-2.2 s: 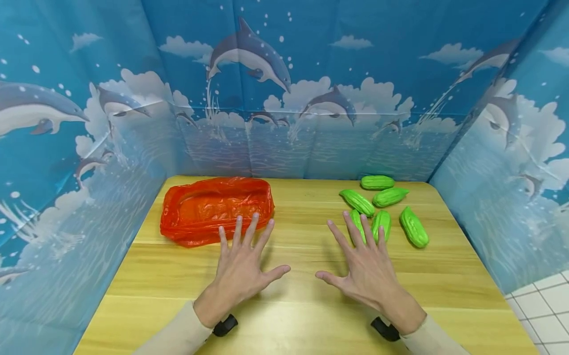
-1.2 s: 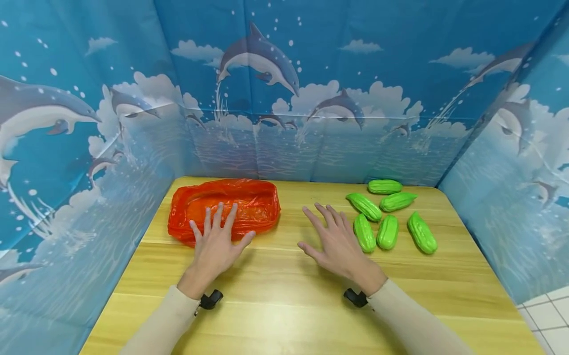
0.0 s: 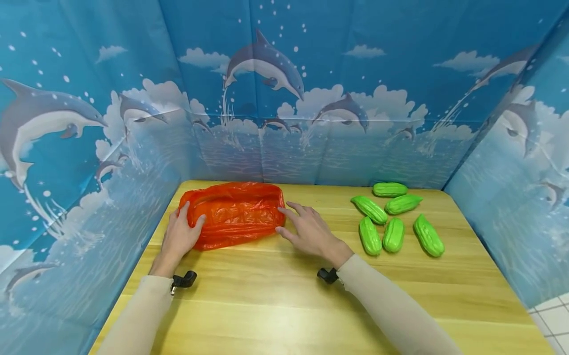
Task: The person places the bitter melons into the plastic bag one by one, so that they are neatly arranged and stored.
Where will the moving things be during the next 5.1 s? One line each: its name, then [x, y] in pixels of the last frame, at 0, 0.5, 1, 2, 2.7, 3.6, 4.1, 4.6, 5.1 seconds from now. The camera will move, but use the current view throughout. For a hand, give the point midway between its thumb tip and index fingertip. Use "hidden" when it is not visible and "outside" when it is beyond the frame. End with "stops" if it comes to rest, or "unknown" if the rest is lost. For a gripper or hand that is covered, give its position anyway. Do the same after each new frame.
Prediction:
red plastic bag: [232, 214] [241, 218] [255, 222] [284, 236] [297, 243] [302, 245] stops
left hand: [204, 208] [208, 214] [220, 220] [250, 234] [259, 238] [261, 237] stops
right hand: [285, 219] [293, 222] [308, 228] [340, 246] [358, 249] [378, 232] [375, 228] stops

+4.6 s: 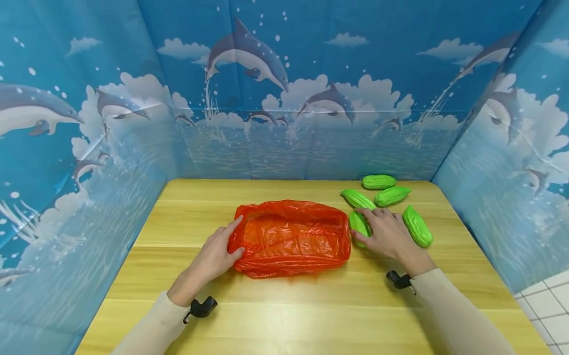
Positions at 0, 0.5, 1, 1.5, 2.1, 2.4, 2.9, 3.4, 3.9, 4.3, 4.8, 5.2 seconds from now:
green bitter melon: [359, 229] [358, 229] [359, 229] [364, 225] [351, 214] [330, 213] [311, 214] [296, 218] [285, 222] [276, 228] [266, 235] [262, 235]
right hand: [362, 220] [362, 220] [362, 217] [369, 210] [355, 201] [334, 200] [313, 201] [298, 204] [287, 208] [279, 216] [270, 222] [267, 222]

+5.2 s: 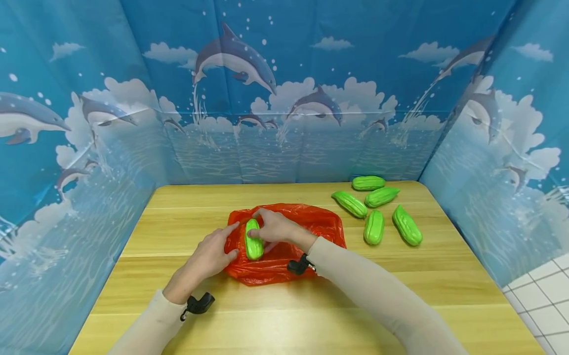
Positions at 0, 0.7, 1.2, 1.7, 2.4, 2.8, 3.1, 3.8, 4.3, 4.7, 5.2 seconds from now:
green bitter melon: [253, 239] [242, 244] stops
right hand: [258, 226] [263, 227] [270, 224] [287, 212] [319, 196] [336, 191] [346, 191] [350, 194] stops

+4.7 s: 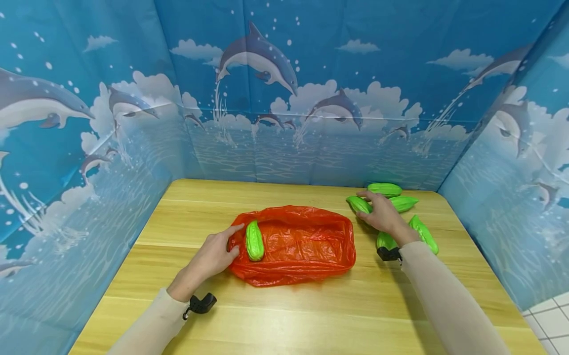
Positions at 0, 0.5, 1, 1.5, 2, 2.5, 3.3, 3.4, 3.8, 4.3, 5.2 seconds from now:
green bitter melon: [363, 207] [363, 207] [360, 204] [358, 199] [349, 198] [339, 201] [315, 217] [312, 218] [301, 225] [293, 229] [280, 235]
right hand: [365, 203] [366, 204] [363, 200] [360, 196] [352, 194] [341, 197] [318, 207] [314, 208] [302, 215] [294, 218] [280, 224]

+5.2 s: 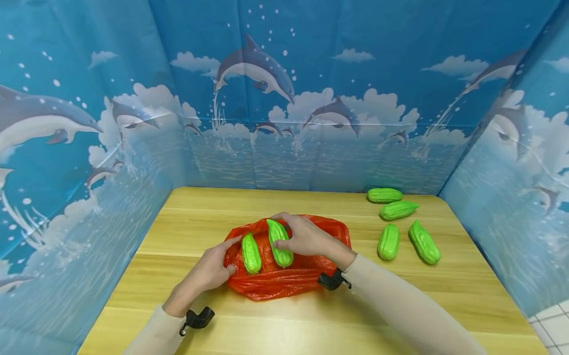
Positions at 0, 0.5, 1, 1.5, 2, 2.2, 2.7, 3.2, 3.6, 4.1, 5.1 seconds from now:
green bitter melon: [280, 243] [280, 242] [274, 249] [271, 251] stops
right hand: [280, 231] [280, 231] [275, 239] [274, 241] [278, 240] [281, 239] [300, 229] [327, 218] [353, 212] [379, 214] [396, 227]

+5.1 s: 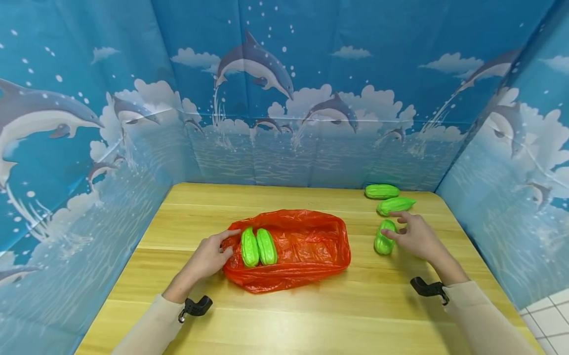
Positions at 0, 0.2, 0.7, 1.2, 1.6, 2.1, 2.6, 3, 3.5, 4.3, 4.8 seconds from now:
right hand: [393, 223] [392, 224] [391, 227] [391, 228] [392, 227] [391, 227] [392, 228] [391, 229] [392, 230] [387, 227] [382, 225]

